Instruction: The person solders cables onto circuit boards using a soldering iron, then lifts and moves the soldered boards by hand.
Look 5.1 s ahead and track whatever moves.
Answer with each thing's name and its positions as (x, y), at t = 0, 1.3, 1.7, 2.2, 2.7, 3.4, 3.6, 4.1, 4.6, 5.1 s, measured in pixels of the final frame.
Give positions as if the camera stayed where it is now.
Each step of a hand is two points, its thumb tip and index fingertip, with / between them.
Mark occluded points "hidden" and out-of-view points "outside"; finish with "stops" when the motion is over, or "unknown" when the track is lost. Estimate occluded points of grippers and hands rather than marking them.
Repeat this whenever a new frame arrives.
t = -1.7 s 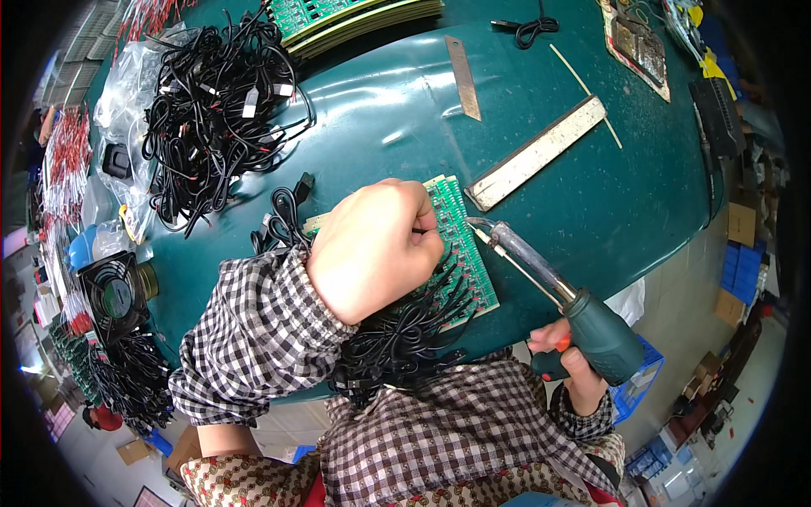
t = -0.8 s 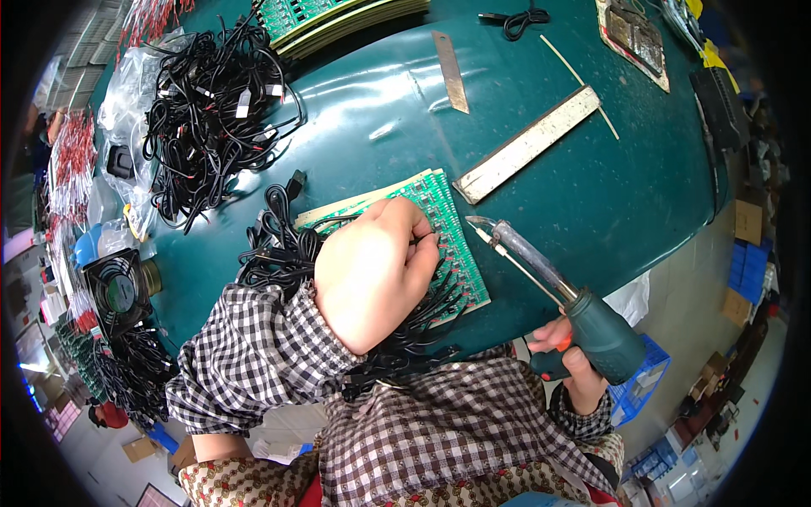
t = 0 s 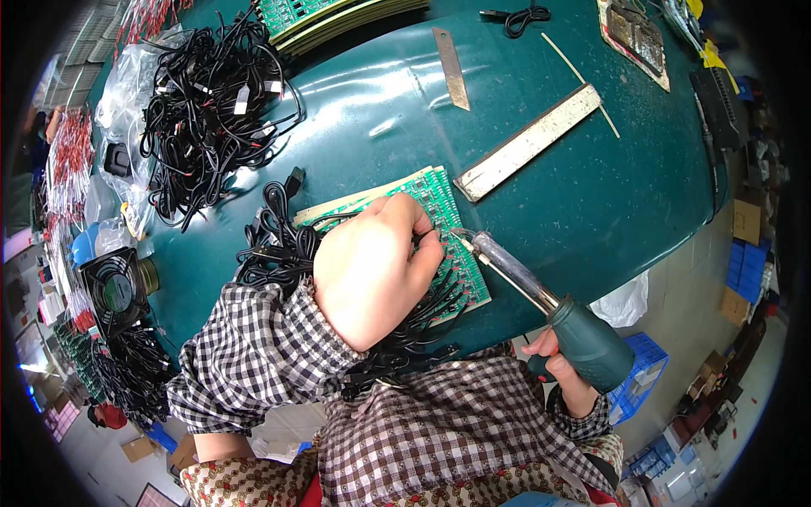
green soldering gun: (574, 323) (575, 321) (604, 302) (630, 245) (614, 241) (610, 238) (614, 240) (616, 236) (690, 177) (558, 138)
bundled black USB cable: hidden hidden hidden hidden hidden (159, 80) (145, 114) (184, 160) (309, 285) (392, 296)
right hand: (529, 361)/(547, 320) (528, 360)/(546, 317) (594, 332)/(573, 285) (638, 253)/(605, 227) (620, 251)/(586, 230) (609, 249)/(580, 222) (613, 250)/(582, 224) (619, 250)/(584, 219) (654, 209)/(639, 136) (475, 210)/(494, 166)

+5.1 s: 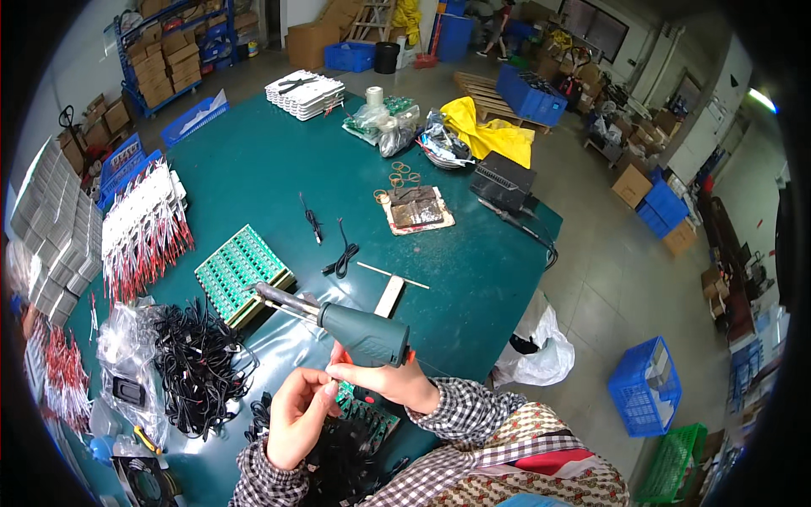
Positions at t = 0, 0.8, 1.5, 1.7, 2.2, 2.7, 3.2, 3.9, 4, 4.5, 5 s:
green soldering gun: (348, 328) (373, 316) (368, 329) (364, 334) (422, 323) (437, 334) (448, 348) (456, 364) (454, 364) (447, 388) (452, 391)
bundled black USB cable: (323, 416) (326, 402) (324, 411) (314, 409) (294, 405) (285, 395) stops
left hand: (330, 385)/(333, 387) (338, 377)/(335, 378) (337, 395)/(334, 391) (317, 407)/(312, 403) (279, 389)/(277, 386) (330, 397)/(326, 394) stops
right hand: (332, 368)/(333, 351) (348, 360)/(353, 348) (348, 375)/(347, 360) (343, 379)/(343, 366) (404, 364)/(408, 348) (423, 374)/(425, 353) (436, 381)/(433, 359) (454, 385)/(439, 366) (451, 387)/(437, 368) (443, 412)/(435, 401) (441, 425)/(439, 389)

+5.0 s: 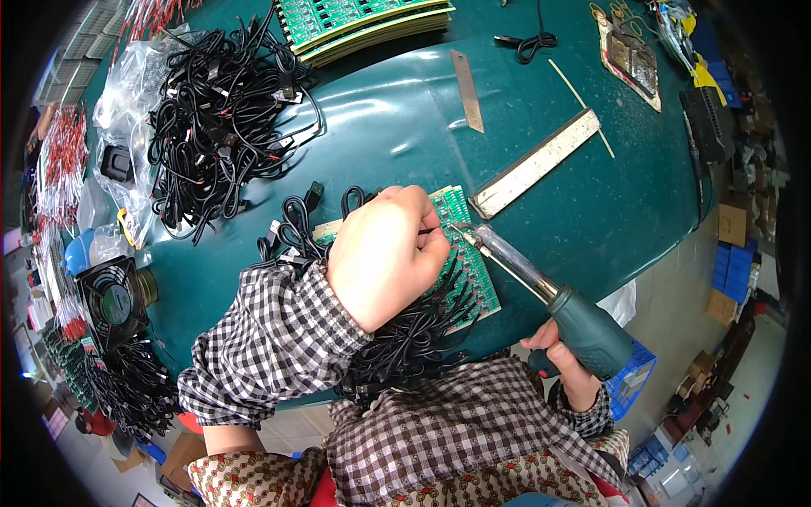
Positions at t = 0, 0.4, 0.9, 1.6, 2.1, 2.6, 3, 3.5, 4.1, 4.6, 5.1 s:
green soldering gun: (574, 316) (571, 315) (574, 318) (599, 276) (617, 277) (611, 282) (607, 290) (590, 315) (582, 319) (572, 327) (568, 328)
bundled black USB cable: (355, 202) (355, 201) (354, 203) (356, 214) (361, 204) (365, 210) stops
left hand: (428, 232)/(418, 229) (428, 232)/(419, 229) (428, 235)/(418, 231) (431, 242)/(419, 236) (435, 230)/(426, 224) (441, 237)/(428, 234) (443, 243)/(430, 236) stops
right hand: (538, 350)/(555, 295) (533, 348)/(550, 297) (535, 351)/(553, 297) (590, 295)/(571, 267) (617, 296)/(585, 265) (611, 301)/(578, 271) (603, 318)/(575, 283) (578, 345)/(554, 334) (568, 350)/(549, 341) (535, 361)/(545, 326) (527, 363)/(543, 316)

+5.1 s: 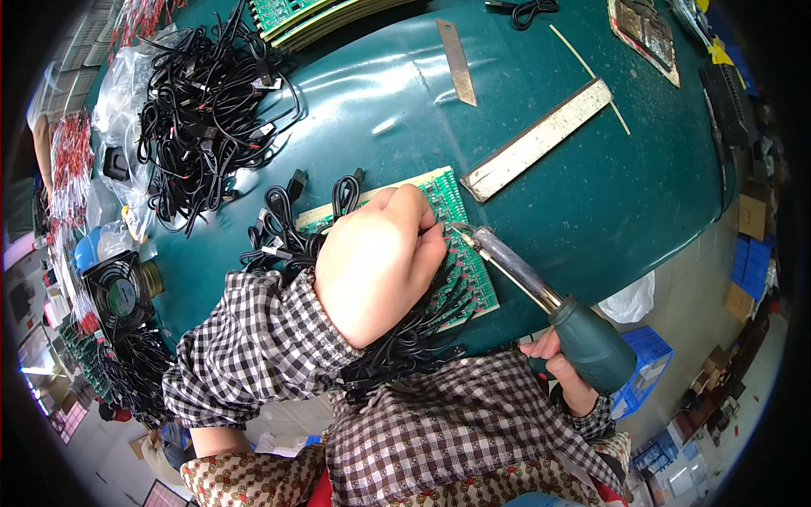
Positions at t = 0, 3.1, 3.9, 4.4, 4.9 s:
green soldering gun: (575, 324) (594, 317) (618, 300) (620, 294) (619, 293)
left hand: (432, 232)/(417, 227) (434, 232)/(419, 225) (409, 270)/(439, 238) (414, 283)/(446, 234) (418, 281)/(444, 237)
right hand: (529, 361)/(549, 309) (569, 354)/(553, 337) (607, 332)/(588, 280) (608, 326)/(588, 275) (609, 324)/(588, 276)

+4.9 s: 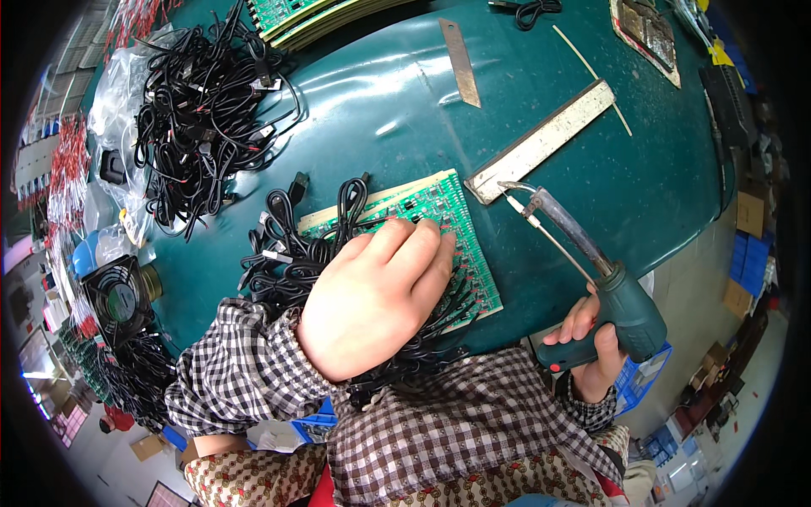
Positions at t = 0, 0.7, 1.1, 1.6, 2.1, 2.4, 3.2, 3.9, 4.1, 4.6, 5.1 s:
green soldering gun: (621, 294) (622, 294) (624, 291) (627, 289) (630, 259) (643, 257) (664, 251) (651, 255) (650, 256) (655, 261) (663, 254)
bundled black USB cable: hidden hidden hidden hidden hidden hidden hidden hidden hidden (147, 158) (156, 212)
left hand: (421, 284)/(447, 240) (420, 285)/(440, 236) (419, 278)/(444, 239) (424, 282)/(445, 238) (422, 265)/(455, 231) (417, 258)/(445, 231) (244, 152)/(247, 116) (153, 130)/(135, 117) (139, 125)/(128, 109) (156, 147)/(137, 130) (146, 215)/(152, 186)
right hand: (611, 325)/(590, 277) (611, 325)/(591, 276) (614, 320)/(592, 274) (612, 326)/(597, 276) (617, 284)/(598, 270) (634, 280)/(615, 255) (665, 268)/(633, 230) (648, 270)/(623, 233) (646, 272)/(623, 235) (652, 278)/(627, 237) (654, 279)/(624, 222)

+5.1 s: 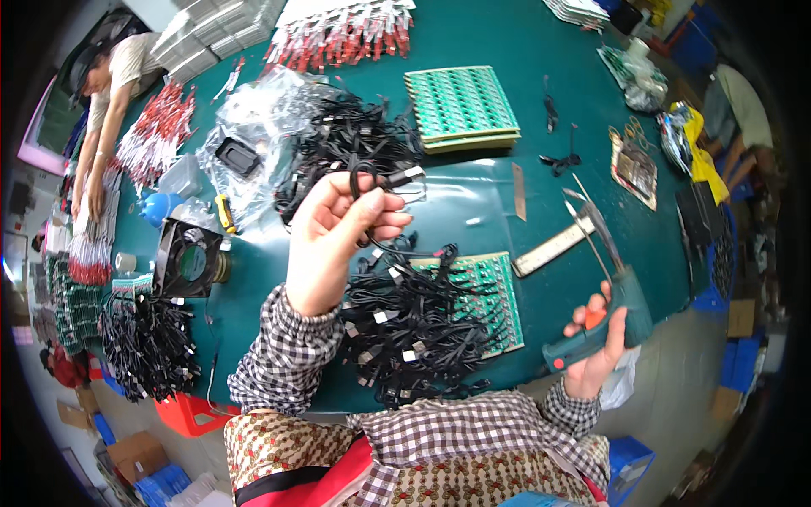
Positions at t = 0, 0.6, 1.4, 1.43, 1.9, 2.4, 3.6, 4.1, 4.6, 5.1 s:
green soldering gun: (627, 294) (607, 271) (568, 265) (570, 266) (580, 263) (597, 252) (564, 257) (558, 256) (552, 243) (547, 253)
bundled black USB cable: (371, 196) (507, 278) (481, 312) (482, 312) (491, 298) (497, 296) (488, 292) (486, 281) (479, 274) (476, 280)
left hand: (369, 193)/(371, 182) (512, 300)/(493, 230) (493, 322)/(492, 299) (496, 319)/(495, 297) (506, 301)/(505, 295) (525, 290)/(521, 287) (503, 284)/(497, 281) (500, 275)/(492, 275) (498, 267)/(494, 270) (495, 274)/(490, 274)
right hand: (623, 308)/(603, 282) (560, 284)/(565, 281) (524, 292)/(531, 287) (524, 293)/(531, 288) (535, 286)/(543, 281) (553, 278)/(563, 253) (524, 270)/(528, 264) (519, 268)/(527, 264) (514, 258)/(518, 256) (509, 267)/(514, 261)

